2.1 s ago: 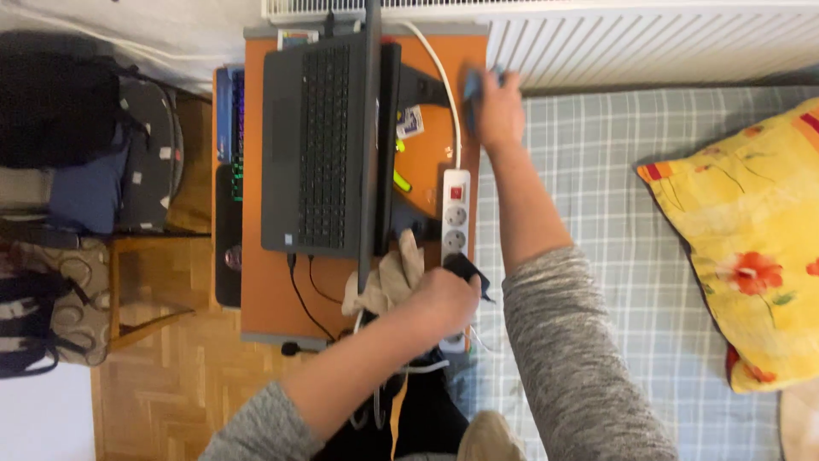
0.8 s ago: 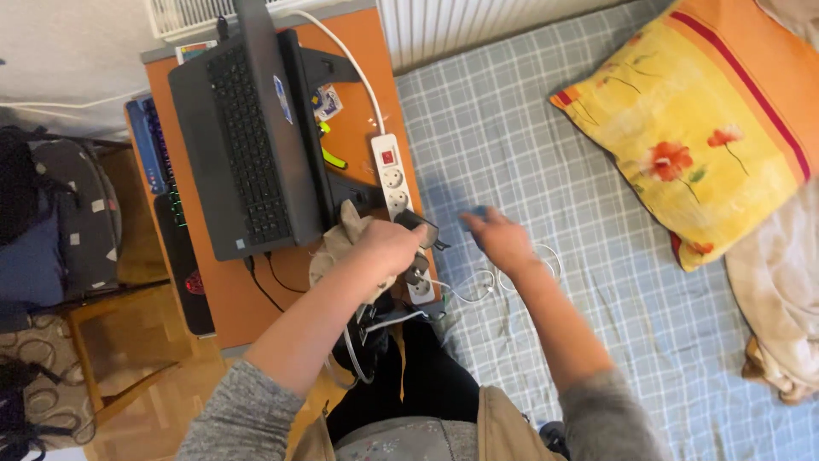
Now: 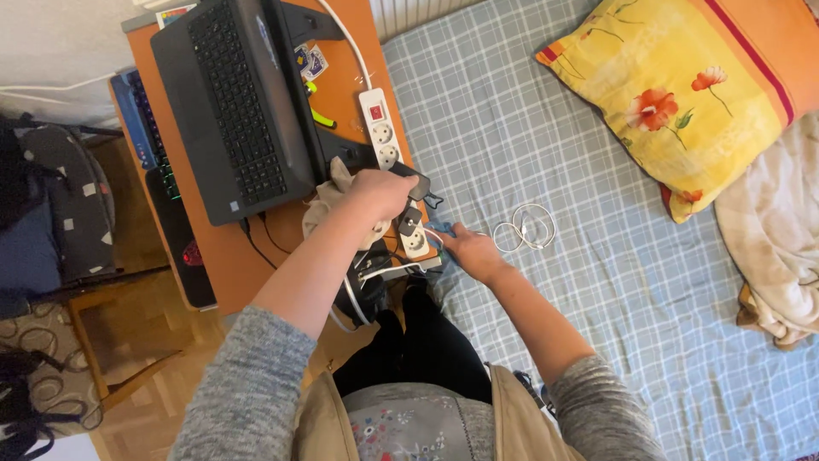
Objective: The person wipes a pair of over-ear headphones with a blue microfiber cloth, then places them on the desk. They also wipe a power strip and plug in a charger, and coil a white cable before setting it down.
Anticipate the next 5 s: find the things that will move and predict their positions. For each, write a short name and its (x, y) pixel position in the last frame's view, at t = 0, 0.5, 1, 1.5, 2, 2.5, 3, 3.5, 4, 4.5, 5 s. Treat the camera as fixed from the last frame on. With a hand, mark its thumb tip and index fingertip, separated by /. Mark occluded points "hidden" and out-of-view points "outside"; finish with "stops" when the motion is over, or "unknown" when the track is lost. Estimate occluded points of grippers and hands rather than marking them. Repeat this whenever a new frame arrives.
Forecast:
blue microfiber cloth: (444, 238) (446, 267) (437, 254) (424, 247) (421, 217) (411, 223) (403, 239) (421, 237) (429, 221) (418, 214) (433, 180)
right hand: (451, 246)/(431, 235) (449, 279)/(450, 253) (442, 274)/(429, 258) (428, 255)/(426, 228) (415, 234)/(422, 207) (407, 230)/(413, 207) (414, 249)/(410, 228) (420, 239)/(443, 218) (417, 217)/(419, 198) (404, 221)/(400, 210) (407, 223)/(413, 193)

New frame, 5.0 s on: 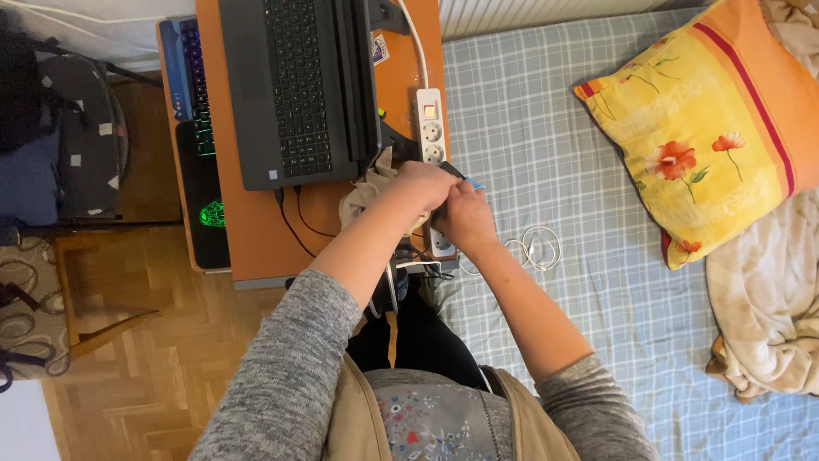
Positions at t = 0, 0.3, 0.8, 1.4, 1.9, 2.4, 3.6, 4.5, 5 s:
blue microfiber cloth: (471, 187) (464, 228) (479, 224) (466, 248) (441, 169) (416, 134) (399, 144) (446, 137) (412, 170)
beige cloth: (366, 190) (366, 190) (366, 190) (366, 190) (366, 190) (366, 190) (417, 174) (310, 211) (280, 239)
left hand: (440, 189)/(452, 191) (429, 188)/(458, 184) (423, 191)/(457, 183) (431, 195)/(459, 184) (460, 212)/(451, 210) (450, 228)/(448, 226) (481, 219)/(477, 219) (330, 266)/(344, 241) (290, 259)/(303, 246)
right hand: (438, 223)/(449, 195) (453, 210)/(457, 200) (468, 243)/(485, 217) (467, 264)/(473, 249) (441, 180)/(441, 154) (420, 140)/(413, 124) (409, 145)/(402, 143) (408, 142)/(400, 141) (404, 144)/(410, 130)

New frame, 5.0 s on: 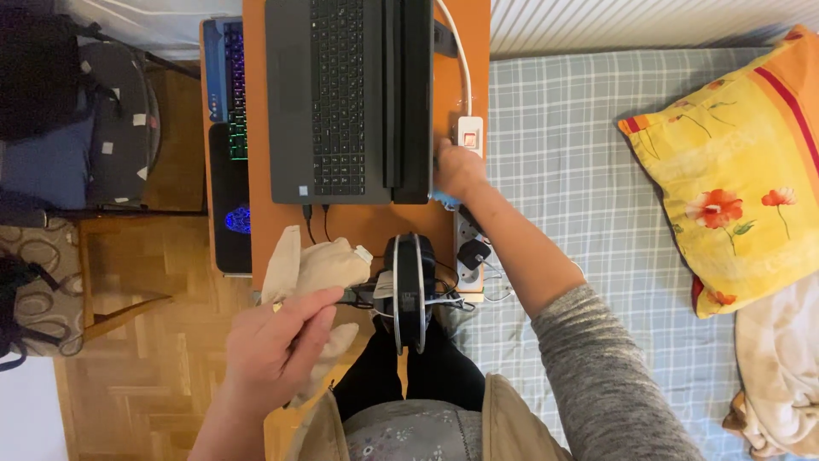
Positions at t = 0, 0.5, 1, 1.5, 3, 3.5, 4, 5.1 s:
blue microfiber cloth: (444, 197) (449, 190) (561, 180) (568, 358) (503, 292) (504, 299) (574, 338) (611, 400)
beige cloth: (314, 288) (303, 293) (313, 306) (446, 458) outside stops
white charger cable with black plug: (498, 288) (498, 288) (498, 288) (498, 288) hidden (476, 286) (504, 292) (565, 296)
left hand: (322, 313)/(337, 298) (319, 306)/(332, 290) (310, 304)/(327, 290) (379, 411)/(399, 398) (503, 302)/(501, 287) (488, 285)/(487, 286) (497, 299)/(493, 289) (564, 370)/(593, 336)
right hand: (439, 170)/(446, 156) (443, 166)/(445, 174) (569, 160)/(561, 149) (590, 339)/(579, 342) (485, 291)/(511, 257) (492, 300)/(503, 271) (577, 333)/(588, 312) (589, 410)/(596, 385)

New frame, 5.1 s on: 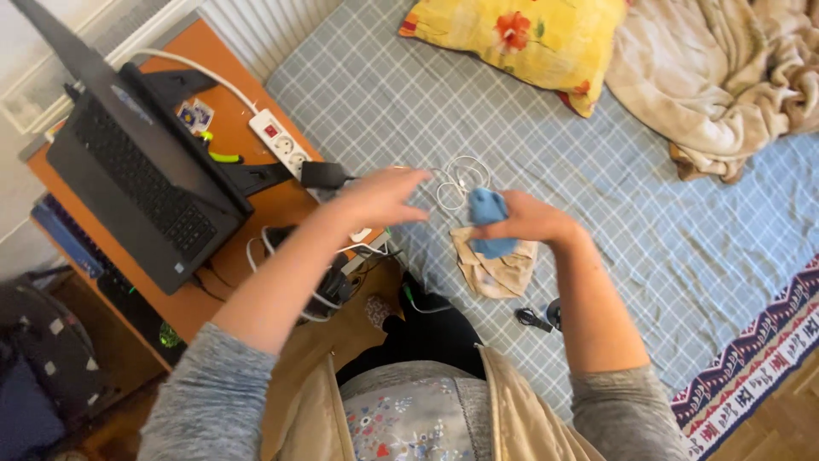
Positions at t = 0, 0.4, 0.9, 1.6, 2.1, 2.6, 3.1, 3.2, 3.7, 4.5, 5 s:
blue microfiber cloth: (490, 220) (480, 203) (450, 196) (448, 297) (451, 258) (483, 288) (470, 224) (465, 209) (472, 213) (449, 291) (428, 331)
loose white cable: (463, 181) (463, 181) (463, 181) (463, 181) (463, 181) (463, 181) (463, 181) (463, 181) (462, 188) (426, 220) (410, 251)
white charger cable with black plug: (420, 179) (437, 151) (414, 165) (304, 78) (496, 252) (422, 227) (397, 220) (397, 219) (378, 231) stops
left hand: (428, 226)/(433, 186) (427, 206)/(406, 182) (407, 187)/(419, 228) (263, 125)/(306, 136) (510, 311)/(516, 330) (418, 304)/(418, 309) (374, 294)/(369, 296) (375, 291)/(368, 291) (397, 292)/(394, 290) (365, 210)/(412, 210) (363, 275)/(401, 245)
right hand: (475, 240)/(480, 220) (454, 195)/(458, 188) (455, 160)/(446, 163) (433, 306)/(436, 301) (450, 271)/(453, 259) (465, 256)/(471, 272) (467, 230)/(467, 213) (465, 221)/(464, 202) (460, 218)/(456, 200) (467, 279)/(446, 246) (450, 282)/(437, 260)

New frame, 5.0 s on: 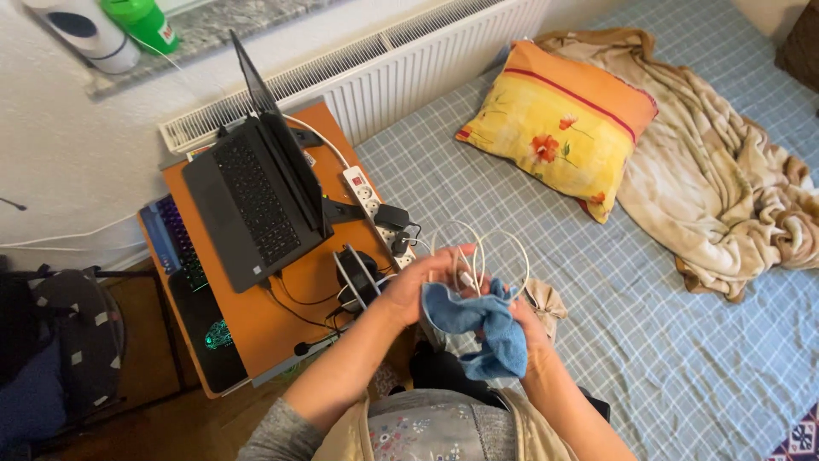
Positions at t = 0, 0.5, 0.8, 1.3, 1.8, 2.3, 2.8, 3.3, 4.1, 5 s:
blue microfiber cloth: (484, 327) (435, 289) (458, 282) (498, 261) stops
loose white cable: (476, 262) (413, 262) (413, 247) (440, 236) (454, 229) (461, 226) (460, 245) (424, 205) (483, 185) (463, 184)
left hand: (450, 260)/(476, 250) (402, 231)/(413, 252) (417, 229)/(414, 240) (430, 200)/(436, 218) (426, 188)/(442, 207) (430, 190)/(440, 219) (460, 201)/(460, 235) (359, 168)/(398, 185) (503, 165)/(506, 203) (435, 183)/(447, 199)
right hand: (499, 300)/(488, 285) (442, 291)/(439, 262) (467, 285)/(458, 256) (494, 235)/(483, 218) (486, 244)/(475, 224) (485, 240)/(502, 198) (480, 223)/(475, 200) (604, 196)/(606, 193) (496, 212)/(493, 160) (499, 184)/(510, 186)

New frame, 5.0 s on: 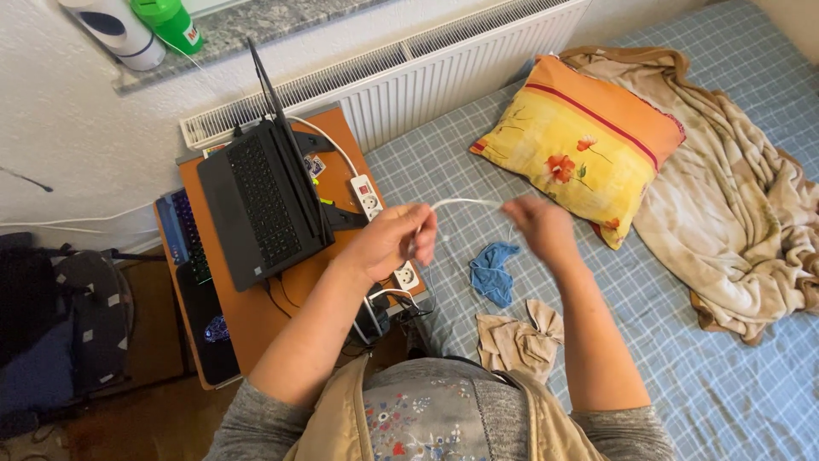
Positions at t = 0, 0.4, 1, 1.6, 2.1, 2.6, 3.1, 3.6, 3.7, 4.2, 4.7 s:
loose white cable: (461, 205) (437, 234) (468, 253) (444, 222) (469, 219) (452, 221) (438, 193) (450, 247) (450, 241) (444, 231) (444, 227)
left hand: (426, 207)/(437, 224) (442, 208)/(450, 203) (459, 258)/(449, 279) (452, 200)/(458, 203) (452, 202)/(461, 239) (465, 224)/(450, 234) (427, 186)/(460, 198) (442, 237)/(440, 273) (447, 240)/(436, 277) (430, 208)/(432, 251) (430, 193)/(439, 232)
right hand: (497, 209)/(509, 210) (452, 258)/(458, 251) (484, 241)/(484, 235) (444, 278)/(457, 279) (481, 218)/(470, 234) (458, 257)/(467, 262) (433, 253)/(440, 255) (454, 247)/(454, 248) (457, 240)/(454, 238) (452, 223)/(444, 221) (419, 253)/(422, 253)

